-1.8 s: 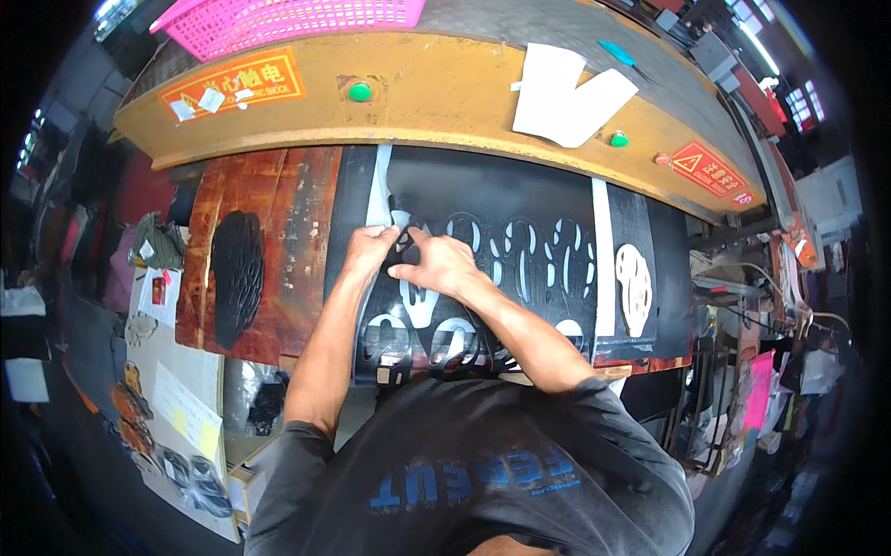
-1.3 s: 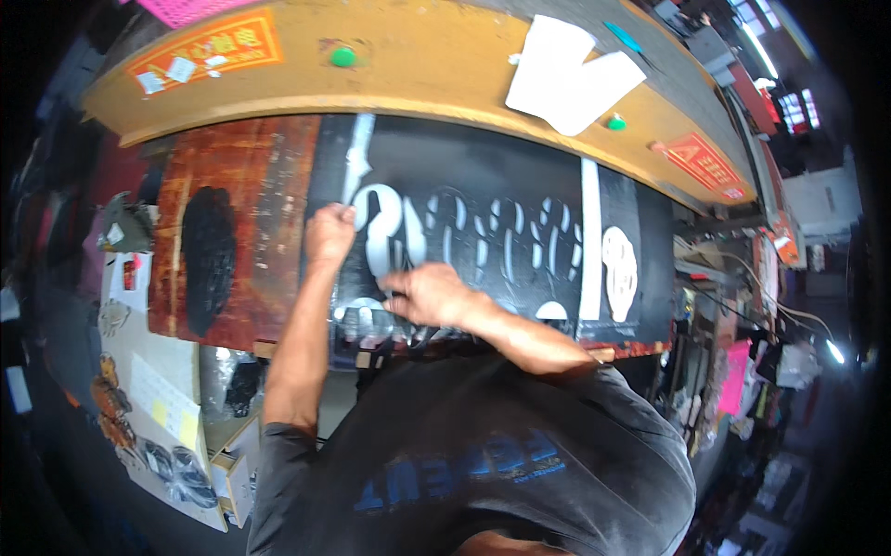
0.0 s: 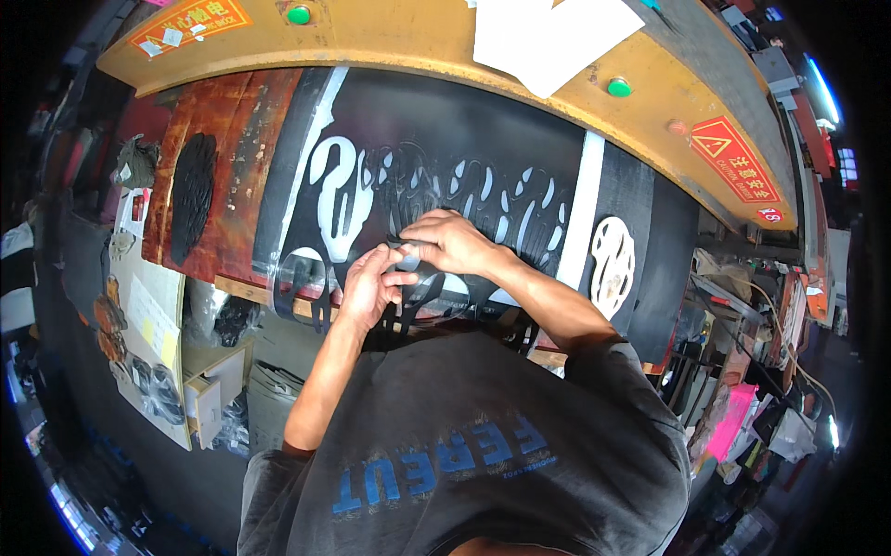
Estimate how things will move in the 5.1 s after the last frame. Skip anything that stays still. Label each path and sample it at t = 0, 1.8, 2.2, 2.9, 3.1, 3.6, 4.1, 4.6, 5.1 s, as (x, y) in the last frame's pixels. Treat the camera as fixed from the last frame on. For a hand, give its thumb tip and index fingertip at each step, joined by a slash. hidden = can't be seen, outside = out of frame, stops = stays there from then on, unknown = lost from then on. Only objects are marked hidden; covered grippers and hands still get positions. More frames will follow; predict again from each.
bunch of black cut-out shoe uppers: (411, 202) (380, 238) (417, 312) (477, 199) (486, 196) (523, 172) (487, 204) (480, 208) (480, 207)
left hand: (380, 244)/(395, 255) (419, 166)/(417, 148) (414, 151)/(410, 145) (454, 280)/(460, 289) (470, 282)/(468, 276) (491, 271)/(489, 266) (449, 288)/(452, 297) (464, 282)/(465, 287) (455, 272)/(458, 278)
right hand: (412, 240)/(407, 225) (385, 308)/(384, 297) (453, 352)/(454, 339) (481, 249)/(479, 233) (505, 221)/(499, 216) (564, 160)/(549, 159) (486, 244)/(481, 227) (480, 253)/(475, 238) (482, 253)/(475, 238)

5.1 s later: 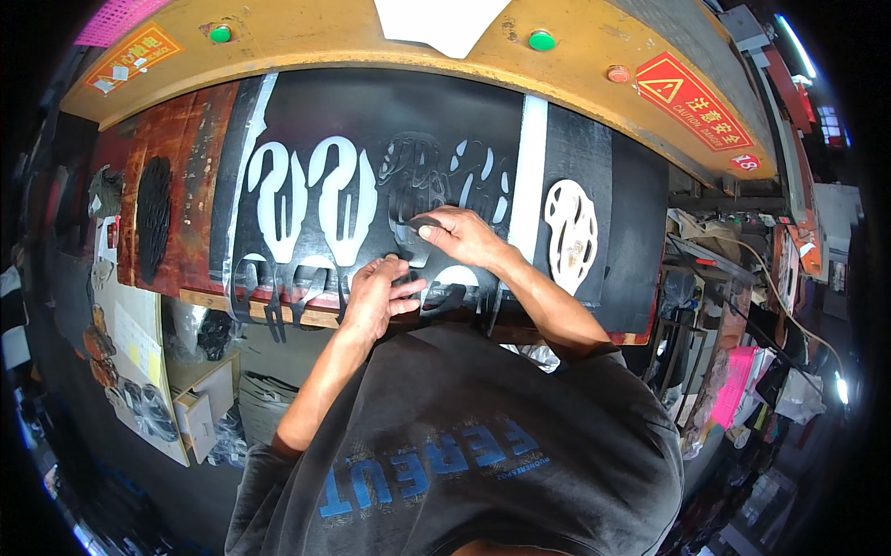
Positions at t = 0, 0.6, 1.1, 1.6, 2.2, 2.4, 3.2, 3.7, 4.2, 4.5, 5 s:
bunch of black cut-out shoe uppers: (415, 188) (419, 203) (413, 194) (410, 196) (412, 196) (417, 197) (486, 120) (466, 123) (450, 163) (461, 161) (451, 173)
left hand: (396, 257)/(402, 263) (382, 234)/(398, 253) (429, 222)/(427, 239) (417, 229)/(427, 237) (429, 229)/(428, 238) (423, 232)/(429, 238) (462, 278)/(441, 285) (400, 172)/(405, 184) (426, 185)/(432, 212) (386, 194)/(393, 211) (424, 199)/(423, 167)
right hand: (421, 234)/(415, 220) (423, 243)/(412, 225) (425, 213)/(422, 215) (425, 214)/(420, 216) (424, 208)/(418, 209) (428, 201)/(424, 202) (522, 98)/(520, 101) (498, 91)/(492, 91) (489, 160)/(481, 154) (499, 161)/(497, 163) (492, 175)/(483, 173)

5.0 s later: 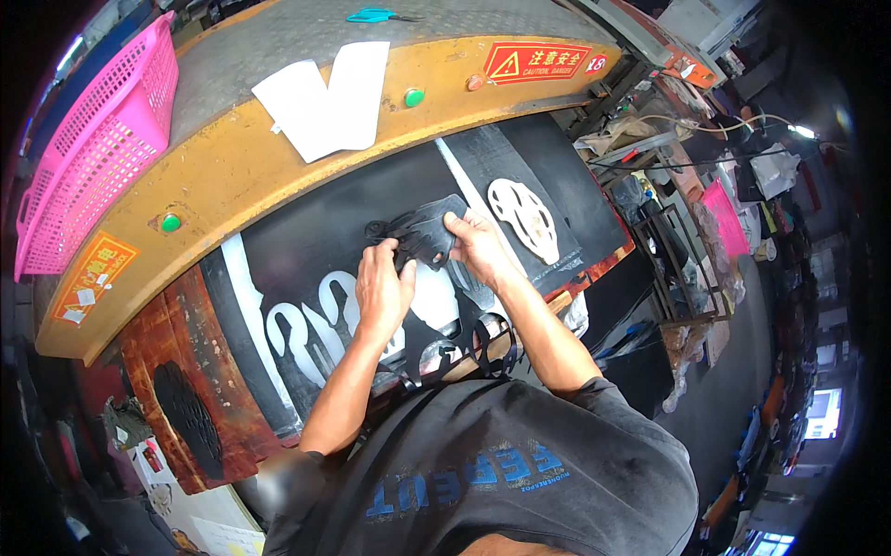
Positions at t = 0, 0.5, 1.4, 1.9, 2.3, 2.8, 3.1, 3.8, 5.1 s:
bunch of black cut-out shoe uppers: (418, 232) (414, 235) (404, 237) (402, 240) (403, 250) (402, 250) (402, 255) (417, 294) (412, 285)
left hand: (412, 263)/(395, 242) (413, 268)/(407, 250) (414, 264)/(402, 256) (429, 256)/(423, 262) (428, 261)/(424, 267) (420, 281)/(423, 280) (422, 278)/(424, 277) (393, 301)/(428, 306) (424, 287)/(421, 284)
right hand: (446, 214)/(438, 217) (436, 224)/(430, 218) (426, 235)/(420, 231) (423, 245)/(419, 234) (422, 247)/(416, 234) (419, 267)/(414, 256) (425, 279)/(420, 270) (458, 332)/(437, 322) (421, 270)/(420, 270)

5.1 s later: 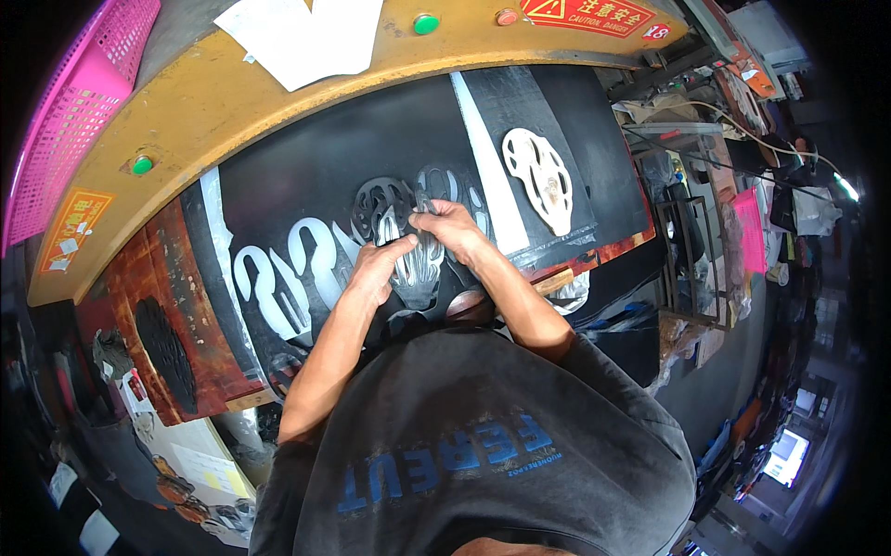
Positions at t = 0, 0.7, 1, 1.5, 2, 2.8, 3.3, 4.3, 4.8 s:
large black material sheet: (348, 188) (348, 188) (348, 188) (348, 188) (348, 188) (345, 191) (334, 196) (351, 194) (368, 180)
bunch of black cut-out shoe uppers: (400, 234) (390, 232) (385, 232) (389, 241) (394, 238) (347, 312) (78, 293) hidden hidden
left hand: (411, 238)/(410, 233) (404, 237)/(411, 242) (400, 238)/(408, 243) (400, 259)/(414, 276) (385, 255)/(405, 280) (323, 311)/(331, 319) (59, 294)/(76, 296) (251, 339)/(250, 329) (446, 280)/(437, 281)
right hand: (411, 218)/(411, 217) (433, 343)/(414, 325) (432, 259)/(425, 262) (413, 273)/(414, 276) (411, 275)/(416, 264) (451, 239)/(460, 234) (454, 230)/(470, 230) (518, 229)/(512, 217) (469, 279)/(459, 245)

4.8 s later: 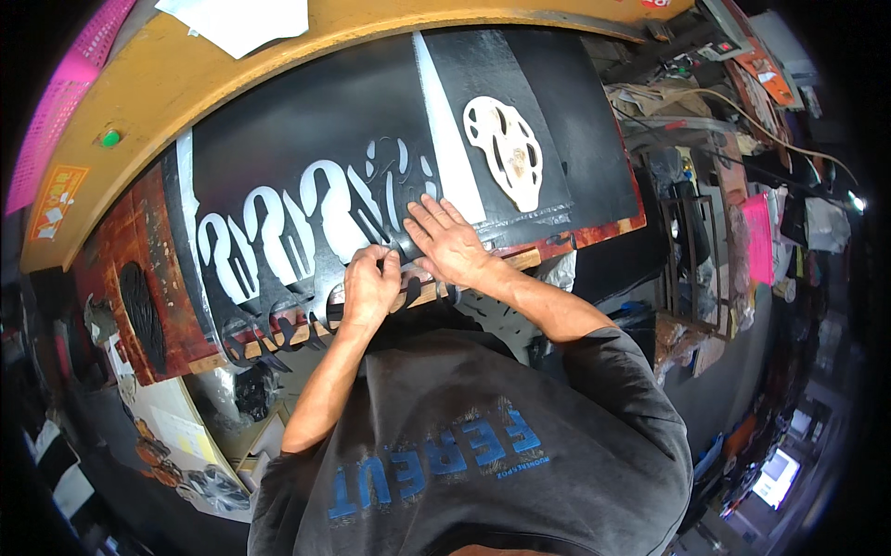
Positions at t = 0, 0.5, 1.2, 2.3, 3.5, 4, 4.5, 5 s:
large black material sheet: (317, 150) (309, 148) (301, 160) (304, 154) (202, 208) (202, 208) (271, 193) (289, 192)
black cut-out shoe upper: (402, 188) (424, 57) (391, 165) (415, 333) (110, 273) hidden hidden hidden
left hand: (393, 254)/(386, 254) (407, 250)/(407, 235) (387, 164)/(399, 197) (378, 169)/(384, 145) (193, 373)/(204, 361) (207, 316)/(217, 308) (233, 321)/(244, 329) (240, 333)/(247, 343)
right hand: (421, 255)/(410, 218) (442, 23)/(442, 39) (398, 152)/(393, 161) (432, 351)/(434, 347) (100, 275)/(104, 267) (247, 288)/(243, 275) (477, 237)/(482, 236) (497, 212)/(507, 209)

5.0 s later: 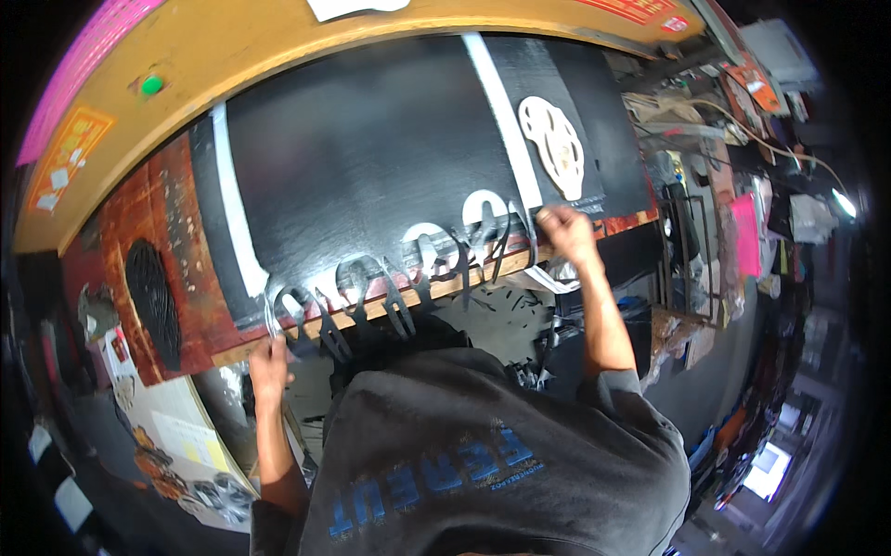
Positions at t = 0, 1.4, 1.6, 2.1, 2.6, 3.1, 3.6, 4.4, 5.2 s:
white shoe-pattern cutting die: (553, 146) (297, 206) (294, 202) (289, 198) (268, 166) hidden hidden (283, 179) (328, 141)
large black material sheet: (379, 181) (278, 170) (278, 165) (278, 165) (329, 159) (291, 112) stops
red-brown sliding press board: (369, 183) (369, 183) (369, 183) (368, 204) (363, 167) (336, 155) (345, 159) (363, 196) (365, 180)
left hand: (279, 333)/(285, 344) (281, 289)/(277, 303) (284, 290)/(280, 306) (281, 295)/(282, 302) (247, 255)/(251, 257) (230, 153)/(229, 162) (228, 159)/(229, 171) (278, 262)/(274, 247) (266, 242)/(260, 225)
right hand: (541, 213)/(547, 211) (274, 211)/(292, 143) (273, 207)/(293, 140) (272, 192)/(308, 142) (427, 124)/(445, 110) (394, 106)/(400, 91) (388, 110)/(398, 96) (280, 213)/(283, 166) (371, 151)/(387, 125)

